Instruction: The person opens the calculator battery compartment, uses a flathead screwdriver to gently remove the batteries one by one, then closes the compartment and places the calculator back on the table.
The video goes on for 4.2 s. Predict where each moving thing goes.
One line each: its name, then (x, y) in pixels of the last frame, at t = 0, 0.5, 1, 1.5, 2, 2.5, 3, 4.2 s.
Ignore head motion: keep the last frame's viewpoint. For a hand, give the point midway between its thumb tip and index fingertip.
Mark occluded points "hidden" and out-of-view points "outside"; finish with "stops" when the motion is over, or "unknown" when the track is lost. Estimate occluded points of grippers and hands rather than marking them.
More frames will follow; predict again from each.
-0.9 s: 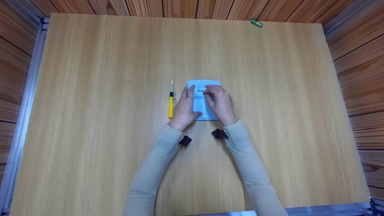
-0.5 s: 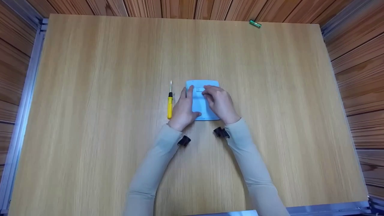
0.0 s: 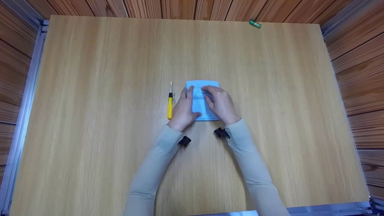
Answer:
light blue calculator: (202, 101) (202, 101) (202, 101) (202, 101) (201, 100) (202, 97) (204, 95) (206, 92)
left hand: (200, 100) (200, 100) (200, 100) (194, 96) (190, 97) (195, 94) (202, 95) (204, 93)
right hand: (206, 93) (206, 93) (208, 96) (212, 99) (206, 99) (207, 95) (209, 92) (217, 88)

